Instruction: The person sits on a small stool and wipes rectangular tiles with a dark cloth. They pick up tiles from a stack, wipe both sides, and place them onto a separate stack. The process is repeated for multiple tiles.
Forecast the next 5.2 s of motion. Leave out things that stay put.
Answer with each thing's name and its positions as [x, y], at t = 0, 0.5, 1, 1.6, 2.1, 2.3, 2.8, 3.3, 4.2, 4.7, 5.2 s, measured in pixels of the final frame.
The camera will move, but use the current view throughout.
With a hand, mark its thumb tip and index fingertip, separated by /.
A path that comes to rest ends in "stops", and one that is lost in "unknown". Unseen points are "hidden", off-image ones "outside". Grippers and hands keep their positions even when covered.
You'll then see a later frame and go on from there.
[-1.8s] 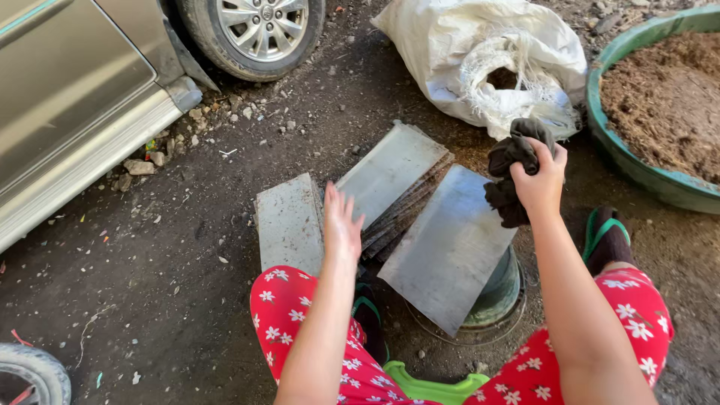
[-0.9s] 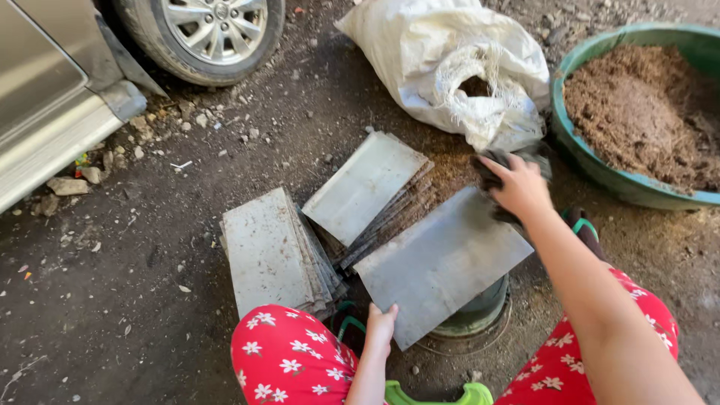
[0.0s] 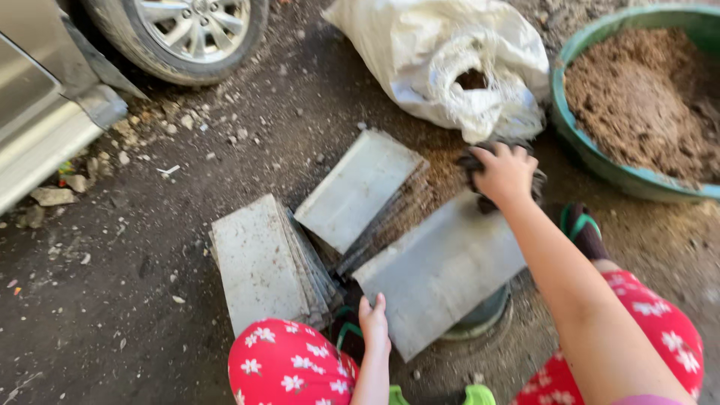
dark cloth: [495, 172] [474, 226] [527, 211] [524, 212] [410, 256] [402, 264] [478, 193] [428, 245] [536, 184] [489, 252] [459, 192]
gray rectangular tile: [441, 270] [439, 259] [444, 263] [444, 259] [442, 259] [453, 261] [441, 285] [450, 273] [436, 266] [439, 268] [435, 220]
left hand: [380, 292]/[378, 288] [387, 287]/[383, 283] [470, 340]/[470, 344] [382, 213]/[357, 214] [378, 297]/[380, 304] [369, 291]/[371, 294] [378, 303]/[377, 311] [377, 295]/[376, 301] [366, 290]/[364, 297] [373, 281]/[362, 282] [362, 230]/[360, 228]
right hand: [477, 170]/[473, 148] [467, 258]/[459, 230] [532, 195]/[539, 158] [529, 194]/[539, 159] [398, 282]/[378, 255] [387, 294]/[371, 269] [466, 198]/[463, 173] [414, 257]/[402, 228] [528, 194]/[529, 159] [476, 277]/[474, 248] [469, 199]/[453, 161]

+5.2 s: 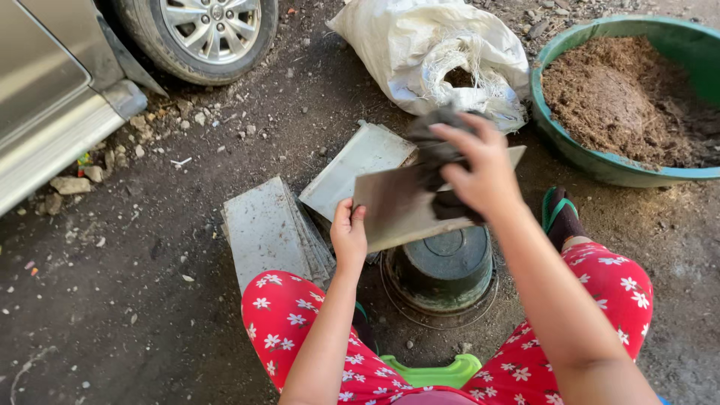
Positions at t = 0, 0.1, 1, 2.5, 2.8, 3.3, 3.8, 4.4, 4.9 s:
dark cloth: [444, 158] [406, 173] [502, 194] [453, 253] [453, 253] [453, 253] [453, 253] [446, 250] [446, 249]
gray rectangular tile: [428, 200] [464, 196] [410, 185] outside outside outside hidden hidden hidden
gray rectangular tile: [354, 165] [354, 165] [354, 165] [354, 165] [354, 165] [354, 165] [354, 165] [362, 182] [357, 178]
left hand: [362, 209]/[359, 207] [363, 214]/[358, 209] [329, 228]/[333, 228] [385, 223]/[384, 211] [362, 224]/[364, 213] [353, 227]/[355, 218] [295, 180]/[303, 181] [352, 223]/[352, 230] [342, 215]/[338, 213]
right hand: [455, 170]/[440, 135] [416, 191]/[396, 162] [523, 179]/[509, 174] outside outside outside [576, 254]/[581, 236] [432, 259]/[432, 242] [430, 257]/[430, 241]

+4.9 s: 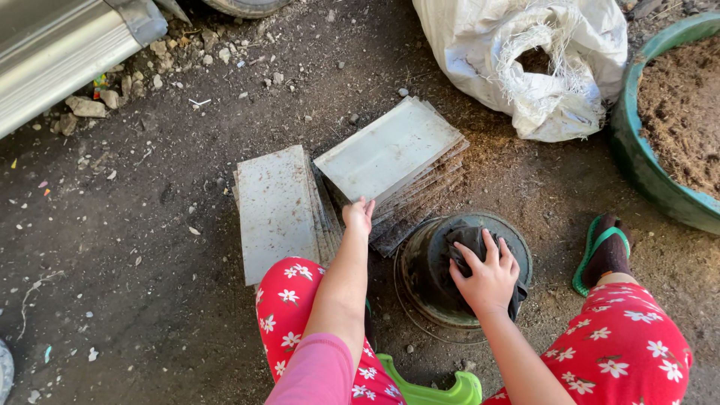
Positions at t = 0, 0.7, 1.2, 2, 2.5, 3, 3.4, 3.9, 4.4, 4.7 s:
dark cloth: [475, 256] [496, 246] [439, 256] [543, 212] [423, 230] [523, 195] [476, 210] [554, 220] [550, 206] [561, 204]
gray rectangular tile: [388, 152] [394, 176] [441, 241] [445, 250] [450, 261] [451, 263] [449, 266] [445, 254] [452, 249] [452, 249]
left hand: [364, 192]/[360, 187] [370, 237]/[365, 214] [421, 321]/[418, 301] [405, 299]/[401, 284] [376, 276]/[373, 270] [379, 283]/[379, 277] [381, 279]/[380, 275] [380, 278]/[381, 275] [431, 245]/[429, 242] [424, 157]/[414, 98]
right hand: [454, 262]/[459, 245] [493, 249]/[496, 224] [438, 282]/[421, 252] [519, 226]/[519, 202] [429, 253]/[409, 227] [514, 204]/[502, 187] [464, 238]/[449, 218] [543, 229]/[535, 207] [551, 213]/[547, 182] [562, 209]/[563, 177]

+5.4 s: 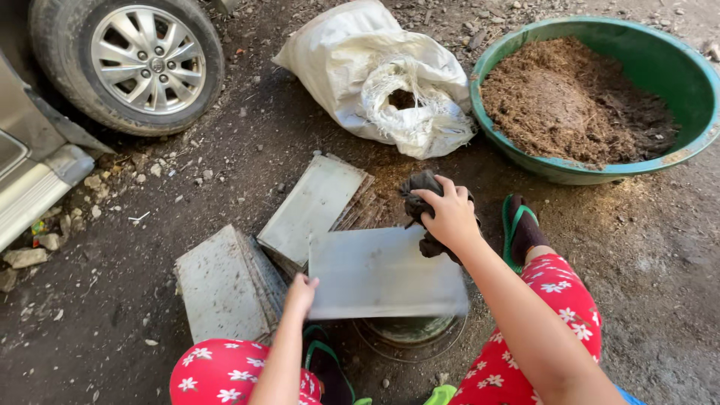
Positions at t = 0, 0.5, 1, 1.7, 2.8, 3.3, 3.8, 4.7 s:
dark cloth: [430, 211] [376, 275] [452, 200] [395, 277] [378, 265] [466, 190] [330, 234] [489, 162]
gray rectangular tile: [386, 272] [411, 273] [411, 282] [414, 281] [417, 280] [404, 270] [392, 238] [402, 214]
left hand: [321, 274]/[310, 276] [337, 305]/[339, 310] [346, 318]/[342, 323] [340, 314]/[340, 319] [337, 292]/[337, 294] [329, 288]/[332, 288] [322, 270]/[320, 272] [324, 285]/[327, 275]
right hand: [427, 216]/[414, 193] [353, 313]/[337, 297] [448, 206]/[438, 187] [383, 328]/[364, 309] [359, 302]/[340, 285] [461, 182]/[457, 164] [350, 243]/[315, 224] [492, 152]/[491, 128]

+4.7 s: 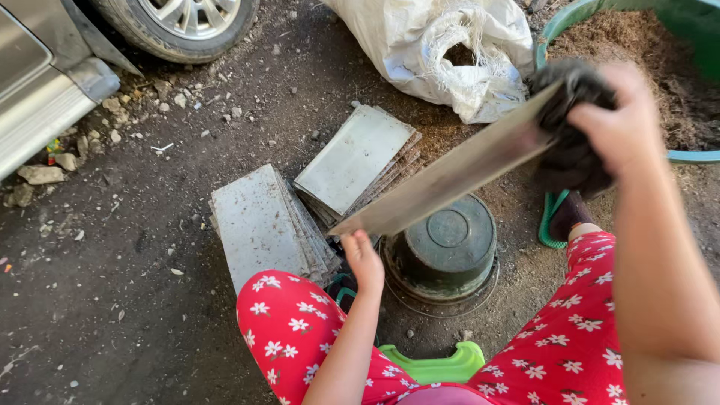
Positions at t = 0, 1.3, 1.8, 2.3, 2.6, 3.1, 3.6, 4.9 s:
dark cloth: [571, 126] [499, 73] [539, 124] [489, 209] [523, 200] [527, 235] [445, 239] [410, 235]
gray rectangular tile: [450, 174] [450, 177] [447, 160] [447, 154] [440, 212] [434, 237] [423, 238] [445, 246]
left hand: [362, 235]/[363, 227] [399, 150]/[394, 144] [392, 154]/[383, 153] [375, 157]/[368, 155] [365, 206]/[368, 198] [357, 259]/[363, 258] [371, 278]/[371, 276] [375, 271]/[378, 271]
right hand: [578, 116]/[584, 89] [497, 87]/[475, 62] [554, 100]/[562, 76] [489, 190]/[496, 175] [510, 206]/[519, 196] [532, 225]/[538, 206] [413, 264]/[403, 236] [391, 250]/[388, 232]

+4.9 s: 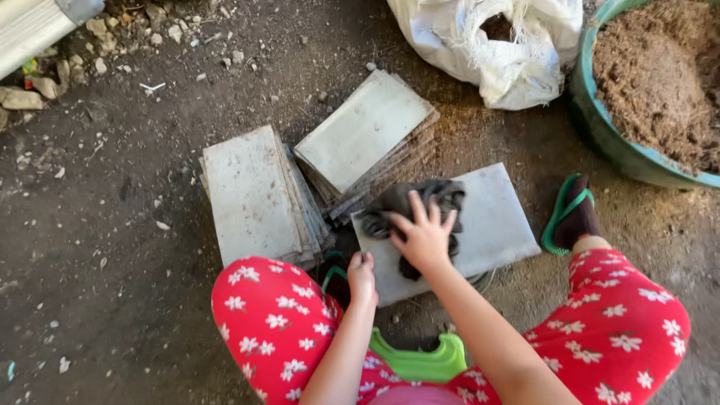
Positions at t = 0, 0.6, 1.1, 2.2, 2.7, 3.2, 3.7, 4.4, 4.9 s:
dark cloth: [414, 219] [553, 167] [502, 195] [564, 171] [429, 203] [527, 203] [444, 196] [549, 204] [421, 205]
gray rectangular tile: [447, 233] [442, 230] [426, 222] [426, 222] [451, 241] [454, 246] [434, 216] [432, 221] [442, 227]
left hand: [370, 249]/[374, 249] [365, 246]/[367, 248] [363, 241]/[371, 241] [430, 167]/[414, 130] [370, 225]/[363, 230] [382, 242]/[378, 253] [366, 232]/[363, 240] [358, 232]/[355, 240] [364, 228]/[356, 238]
right hand: [392, 233]/[391, 213] [545, 163]/[555, 146] [491, 205]/[478, 186] [564, 165]/[577, 139] [429, 217]/[424, 193] [513, 210]/[510, 189] [449, 215]/[431, 194] [544, 184]/[554, 163] [396, 224]/[379, 203]

